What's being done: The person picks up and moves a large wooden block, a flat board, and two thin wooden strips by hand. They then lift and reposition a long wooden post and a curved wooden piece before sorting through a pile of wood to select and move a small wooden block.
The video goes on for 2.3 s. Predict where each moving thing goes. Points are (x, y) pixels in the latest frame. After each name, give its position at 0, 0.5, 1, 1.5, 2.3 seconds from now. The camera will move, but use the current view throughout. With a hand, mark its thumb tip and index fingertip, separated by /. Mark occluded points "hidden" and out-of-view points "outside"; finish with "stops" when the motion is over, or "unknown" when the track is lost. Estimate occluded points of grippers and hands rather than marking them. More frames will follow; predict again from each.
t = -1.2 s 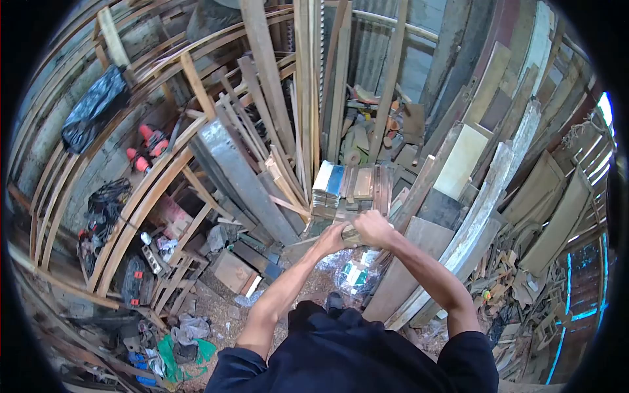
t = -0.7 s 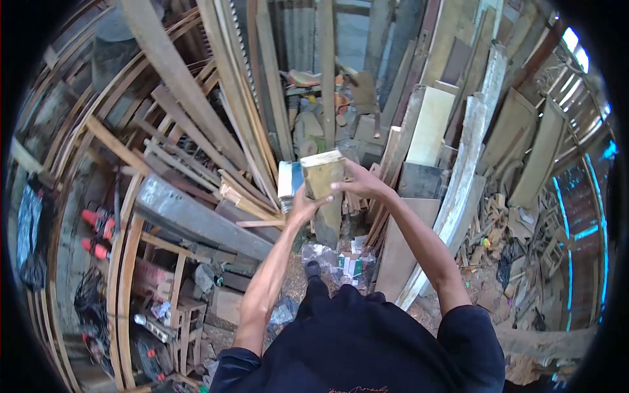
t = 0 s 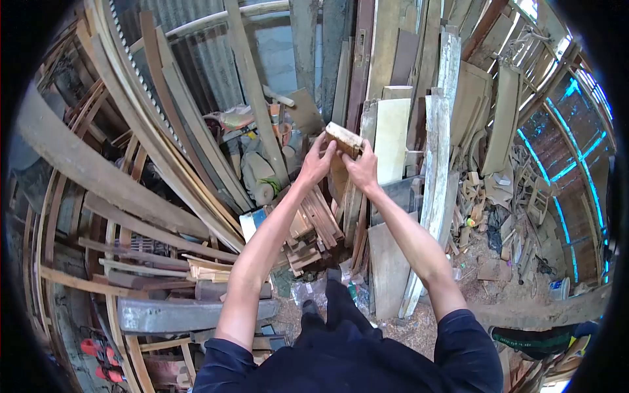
large thick wooden block: (341, 160) (341, 134) (333, 147) (329, 147) (338, 150)
left hand: (334, 144)/(328, 134) (338, 129)/(330, 126) (321, 136)/(328, 142) (317, 137)/(327, 143) (310, 176)/(320, 183)
right hand: (343, 152)/(356, 143) (339, 137)/(348, 134) (332, 155)/(339, 151) (334, 148)/(334, 138) (349, 175)/(348, 166)

